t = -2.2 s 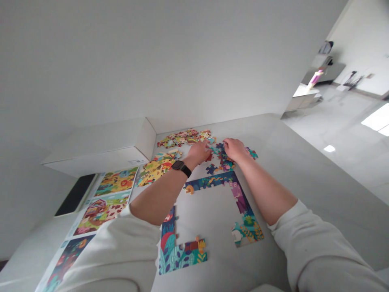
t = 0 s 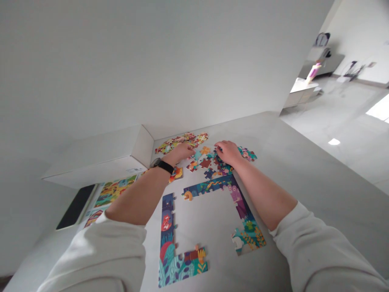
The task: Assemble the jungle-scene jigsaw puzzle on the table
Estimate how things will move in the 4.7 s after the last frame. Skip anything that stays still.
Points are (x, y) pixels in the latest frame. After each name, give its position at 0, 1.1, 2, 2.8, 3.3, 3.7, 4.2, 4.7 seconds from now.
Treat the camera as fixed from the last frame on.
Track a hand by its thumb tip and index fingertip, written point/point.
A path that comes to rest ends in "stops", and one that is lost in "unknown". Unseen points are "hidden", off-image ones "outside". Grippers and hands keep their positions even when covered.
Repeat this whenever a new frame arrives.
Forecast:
teal, purple and white edge piece: hidden (199, 143) (181, 244) (191, 230) (200, 228) (215, 239) (227, 247) (233, 248)
left hand: (195, 153)/(192, 155) (203, 148)/(202, 147) (176, 251)/(182, 242) (189, 232)/(189, 229) (196, 234)/(195, 236) (213, 241)/(208, 237) (224, 251)/(229, 241) (229, 251)/(236, 239)
right hand: (216, 148)/(214, 147) (210, 148)/(210, 148) (200, 214)/(198, 224) (194, 221)/(204, 222) (207, 212)/(209, 206) (214, 228)/(214, 214) (224, 233)/(222, 217) (227, 219)/(233, 212)

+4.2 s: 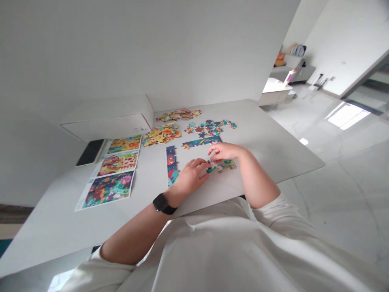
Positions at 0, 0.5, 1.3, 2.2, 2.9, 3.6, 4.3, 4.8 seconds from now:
dark blue edge piece: hidden hidden hidden hidden hidden hidden (221, 123) (214, 120)
left hand: (208, 174)/(212, 168) (212, 176)/(216, 170) (211, 175)/(217, 170) (195, 182)/(196, 170) (192, 181)/(195, 173) (189, 131)/(190, 129) (188, 128)/(189, 126) (187, 126)/(188, 126)
right hand: (209, 162)/(209, 156) (211, 158)/(216, 156) (222, 158)/(221, 160) (220, 156)/(223, 158) (217, 157)/(222, 158) (223, 125)/(222, 126) (220, 130)/(217, 125) (213, 120)/(213, 118)

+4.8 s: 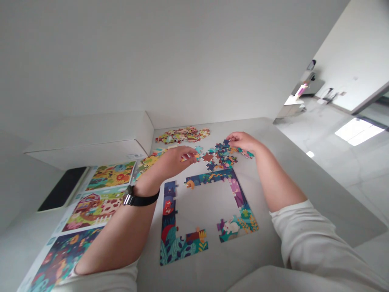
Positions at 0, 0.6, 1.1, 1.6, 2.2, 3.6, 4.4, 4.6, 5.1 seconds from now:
dark blue edge piece: (227, 144) (200, 157) (187, 164) (186, 177) (183, 184) stops
left hand: (196, 158)/(197, 157) (195, 155)/(195, 152) (182, 158)/(183, 160) (179, 173)/(181, 174) (178, 179)/(180, 181) (178, 181)/(180, 181) (177, 184)/(178, 180) (174, 189)/(177, 181) (172, 188)/(174, 182)
right hand: (226, 145)/(225, 142) (200, 158)/(198, 155) (191, 161)/(190, 160) (188, 172)/(187, 171) (188, 180)/(185, 179) (190, 183)/(186, 180) (190, 186)/(187, 180) stops

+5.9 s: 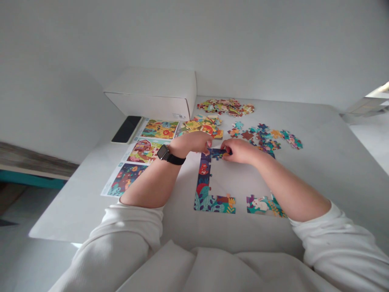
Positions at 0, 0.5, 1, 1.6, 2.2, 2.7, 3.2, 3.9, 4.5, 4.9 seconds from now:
left hand: (207, 153)/(210, 149) (211, 156)/(211, 149) (212, 152)/(211, 149) (211, 160)/(210, 149) (211, 161)/(211, 151) (213, 153)/(210, 145) (211, 132)/(212, 125) (216, 138)/(216, 128) (215, 139)/(215, 131) (217, 141)/(217, 133)
right hand: (225, 157)/(222, 153) (224, 157)/(222, 153) (235, 143)/(231, 139) (264, 160)/(262, 154) (260, 163)/(259, 154) (264, 150)/(263, 146) (274, 138)/(274, 132) (281, 131)/(280, 128) (291, 133)/(289, 127) (286, 140)/(286, 132)

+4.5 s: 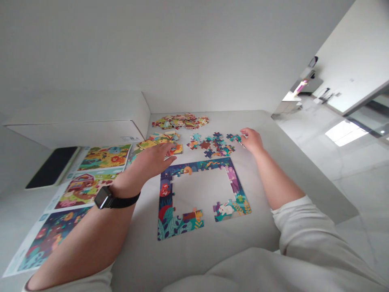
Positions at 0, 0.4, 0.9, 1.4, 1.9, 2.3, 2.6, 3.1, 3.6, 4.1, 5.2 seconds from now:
green and purple edge piece: hidden hidden (227, 147) (230, 146) (209, 184) (204, 189) (204, 189) (210, 206) (207, 209) (210, 209) (214, 208)
left hand: (174, 156)/(174, 148) (176, 158)/(176, 149) (176, 158)/(176, 148) (167, 177)/(168, 162) (206, 197)/(200, 186) (202, 197)/(196, 194) (201, 196)/(197, 192) (198, 201)/(199, 199) (199, 210)/(200, 205) (204, 215)/(206, 208) (204, 219)/(213, 213)
right hand: (242, 136)/(239, 132) (240, 143)/(238, 136) (225, 154)/(223, 148) (226, 152)/(228, 146) (210, 188)/(212, 179) (203, 193)/(204, 187) (204, 192)/(205, 180) (207, 211)/(207, 201) (209, 209)/(209, 203) (210, 203)/(212, 198) (216, 202)/(215, 200)

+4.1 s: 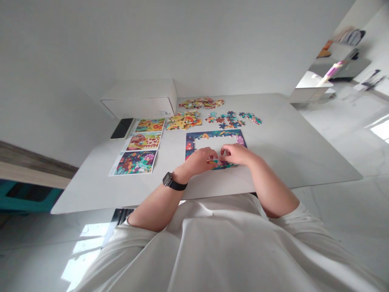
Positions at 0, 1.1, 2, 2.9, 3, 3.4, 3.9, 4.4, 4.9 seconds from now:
left hand: (215, 164)/(217, 160) (215, 169)/(222, 167) (216, 169)/(222, 166) (218, 162)/(216, 157) (217, 164)/(215, 159) (215, 168)/(215, 161) (198, 172)/(203, 156) (195, 171)/(199, 158) (205, 124)/(205, 119)
right hand: (220, 159)/(222, 156) (225, 161)/(224, 160) (234, 167)/(231, 162) (248, 158)/(246, 155) (246, 162)/(244, 156) (244, 164)/(242, 157) (247, 166)/(241, 154) (247, 157)/(242, 149) (247, 108)/(246, 104)

